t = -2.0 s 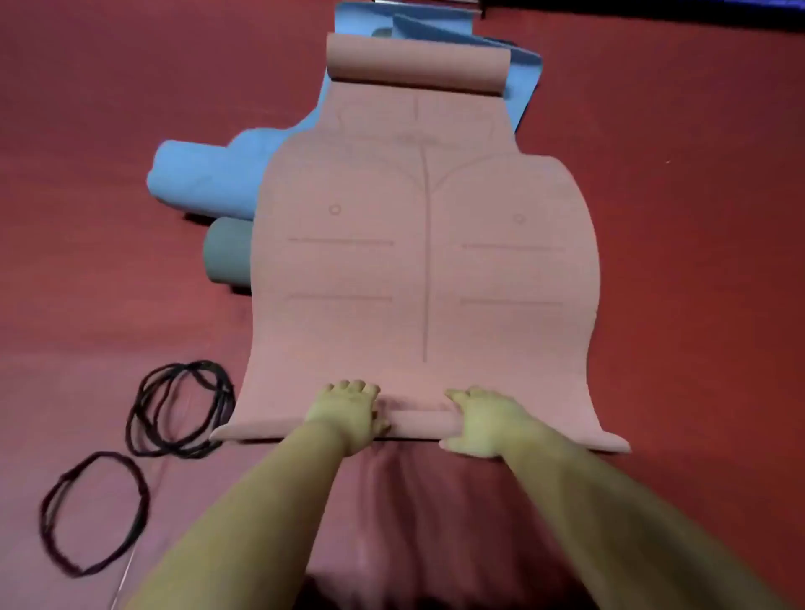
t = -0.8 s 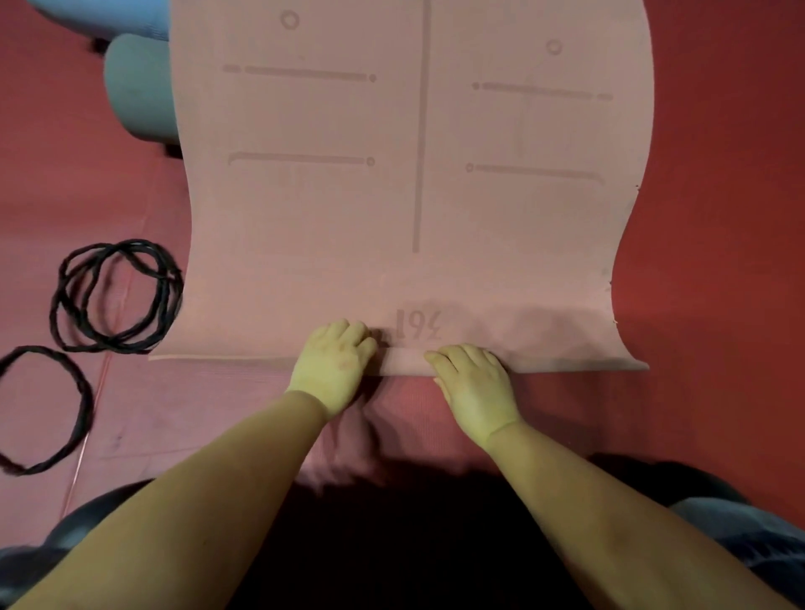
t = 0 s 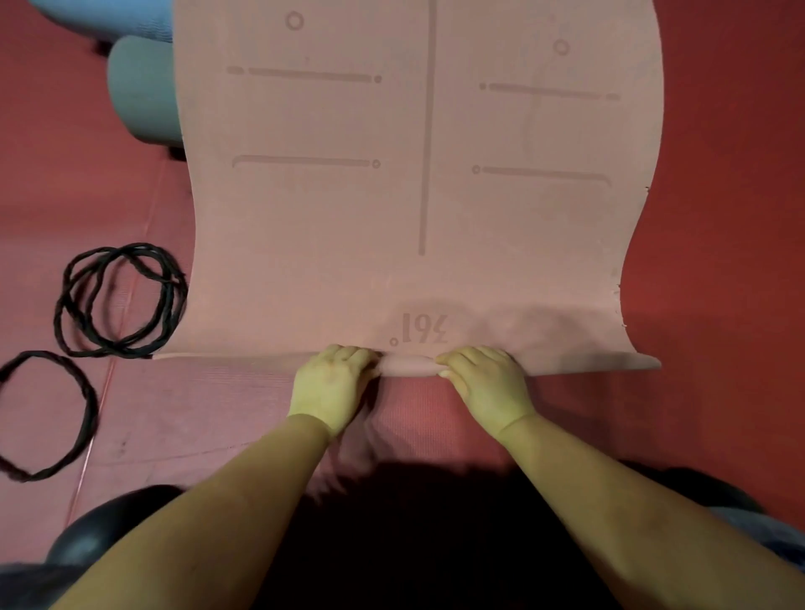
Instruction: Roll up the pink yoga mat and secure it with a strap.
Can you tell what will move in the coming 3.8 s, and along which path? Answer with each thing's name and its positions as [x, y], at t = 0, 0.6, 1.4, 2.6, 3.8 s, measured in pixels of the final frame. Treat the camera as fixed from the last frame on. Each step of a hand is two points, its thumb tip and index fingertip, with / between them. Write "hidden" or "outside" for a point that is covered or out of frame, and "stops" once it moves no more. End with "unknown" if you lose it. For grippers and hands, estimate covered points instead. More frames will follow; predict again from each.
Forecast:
pink yoga mat: [423, 189] [419, 182] [420, 181] [421, 152] [419, 136]
left hand: [379, 369]/[368, 375] [379, 333]/[368, 316] [368, 367]/[366, 356] [367, 316]/[364, 318] [372, 317]/[362, 296]
right hand: [444, 368]/[442, 364] [449, 351]/[452, 351] [431, 370]/[443, 349] [426, 329]/[430, 322] [431, 312]/[427, 297]

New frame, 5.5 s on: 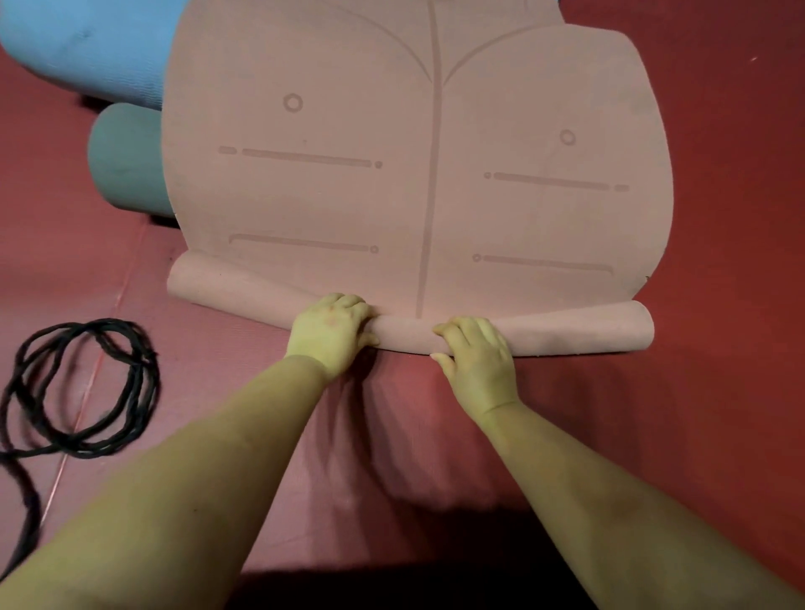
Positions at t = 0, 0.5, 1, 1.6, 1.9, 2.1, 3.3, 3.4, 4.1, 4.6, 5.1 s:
pink yoga mat: [424, 186] [423, 175] [423, 176] [417, 219] [406, 259] [402, 282] [396, 279] [396, 276] [397, 261] [396, 251] [394, 237]
left hand: [376, 335]/[373, 307] [379, 332]/[375, 325] [383, 327]/[382, 298] [360, 445]/[366, 399] [356, 505]/[358, 459] [361, 529]/[366, 480] [372, 507]/[374, 466] [370, 498]/[369, 456] [359, 507]/[362, 460] [354, 475]/[354, 437] [361, 402]/[360, 381]
right hand: [436, 365]/[440, 336] [436, 357]/[441, 321] [437, 364]/[437, 331] [425, 455]/[426, 415] [419, 514]/[420, 471] [419, 530]/[416, 489] [419, 528]/[425, 484] [419, 506]/[425, 467] [412, 474]/[417, 439] [417, 447]/[413, 411] [414, 422]/[415, 383]

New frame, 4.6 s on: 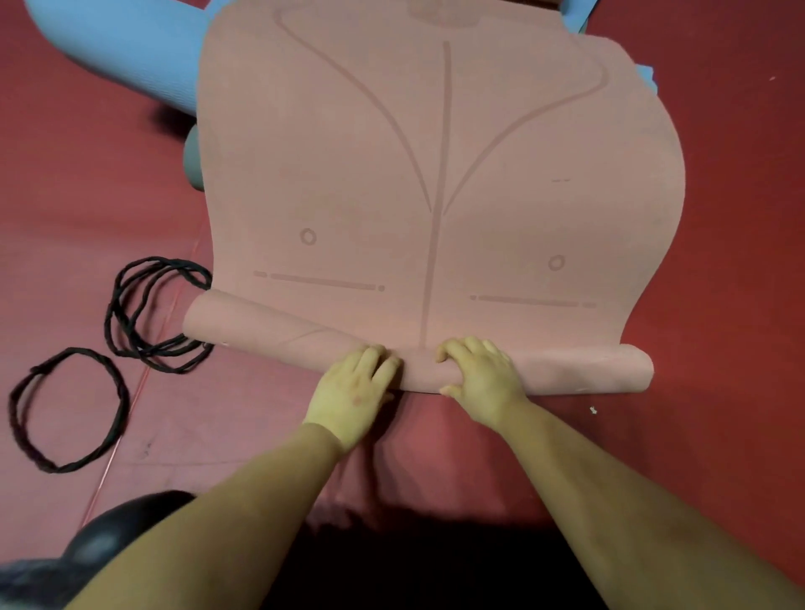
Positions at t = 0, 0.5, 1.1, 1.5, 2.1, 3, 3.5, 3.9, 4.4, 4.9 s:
pink yoga mat: [433, 211] [432, 199] [434, 187] [433, 184] [433, 173] [430, 170] [419, 190] [409, 208] [408, 206] [407, 195]
left hand: [384, 395]/[386, 366] [395, 335]/[394, 321] [383, 341]/[385, 315] [381, 341]/[383, 316] [393, 308]/[392, 295] [388, 304]/[401, 269] unknown
right hand: [439, 380]/[437, 349] [437, 359]/[440, 328] [441, 350]/[441, 314] [442, 373]/[445, 324] [435, 325]/[446, 293] [436, 312]/[443, 273] unknown

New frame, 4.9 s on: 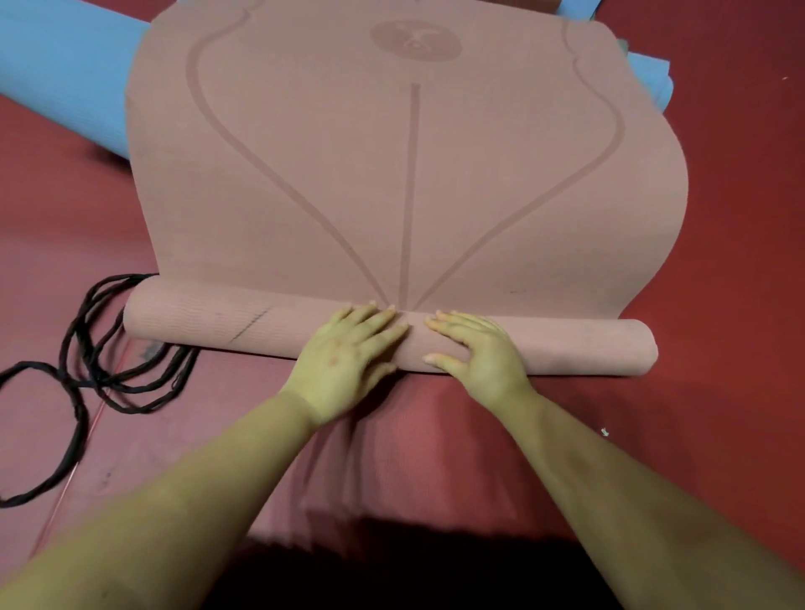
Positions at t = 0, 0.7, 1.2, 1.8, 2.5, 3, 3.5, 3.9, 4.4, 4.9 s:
pink yoga mat: [405, 195] [406, 183] [409, 175] [386, 229] [385, 210] [383, 196] [383, 193] [375, 182] [365, 211] [361, 238]
left hand: [389, 367]/[392, 331] [401, 329]/[396, 291] [390, 325]/[395, 272] [394, 457]/[392, 397] [383, 384]/[373, 352] [384, 353]/[386, 299] [374, 352]/[367, 312] [380, 346]/[366, 283] [369, 408]/[370, 333] [356, 431]/[362, 359]
right hand: [423, 357]/[426, 321] [419, 321]/[426, 290] [415, 307]/[423, 277] [408, 429]/[409, 390] [394, 395]/[404, 354] [394, 368]/[403, 331] [396, 358]/[410, 311] [408, 328]/[411, 277] [394, 402]/[399, 342] [385, 429]/[396, 380]

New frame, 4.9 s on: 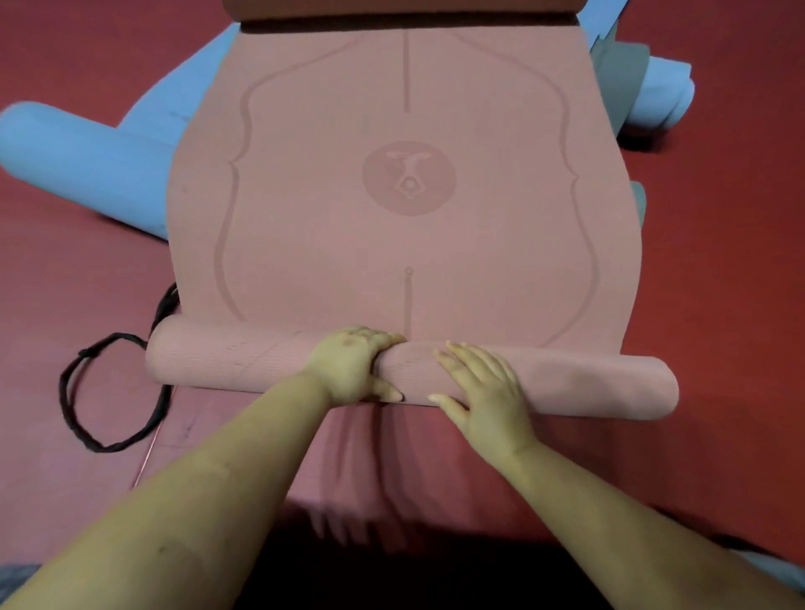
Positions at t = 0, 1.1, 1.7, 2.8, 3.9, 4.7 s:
pink yoga mat: [407, 226] [406, 202] [407, 173] [418, 131] [421, 71] [440, 72]
left hand: [402, 396]/[405, 335] [407, 336]/[396, 283] [418, 290]/[399, 243] [413, 219]/[395, 191] [439, 146]/[423, 108] [417, 208]/[417, 116]
right hand: [429, 392]/[437, 352] [430, 348]/[446, 306] [425, 311]/[441, 268] [422, 254]/[438, 218] [432, 185]/[451, 123] [481, 212]/[487, 123]

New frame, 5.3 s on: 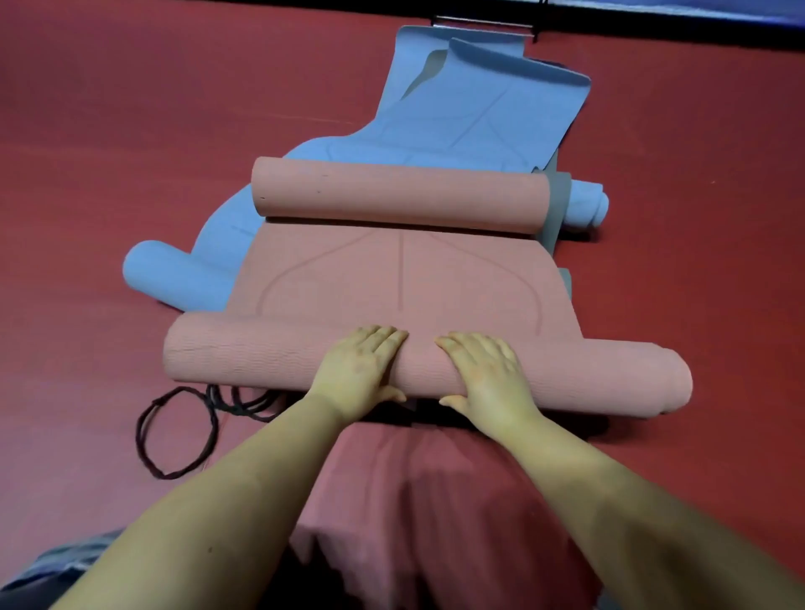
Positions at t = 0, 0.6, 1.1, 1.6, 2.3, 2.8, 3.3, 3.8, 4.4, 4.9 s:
pink yoga mat: [413, 299] [398, 295] [400, 283] [405, 268] [410, 253] [411, 242] [412, 238] [411, 238] [413, 307] [387, 409]
left hand: [394, 419]/[391, 347] [418, 403]/[402, 364] [410, 365]/[398, 335] [406, 332]/[392, 307] [419, 285]/[408, 269] [429, 271]/[419, 251] [434, 245]/[427, 230] [415, 283]/[409, 234] [428, 358]/[408, 311] [415, 475]/[398, 414]
right hand: [445, 420]/[443, 348] [432, 416]/[442, 377] [434, 360]/[441, 339] [431, 329]/[437, 303] [425, 290]/[442, 268] [435, 272]/[450, 250] [439, 272]/[458, 247] [443, 275]/[457, 229] [460, 371]/[477, 318] [444, 498]/[461, 431]

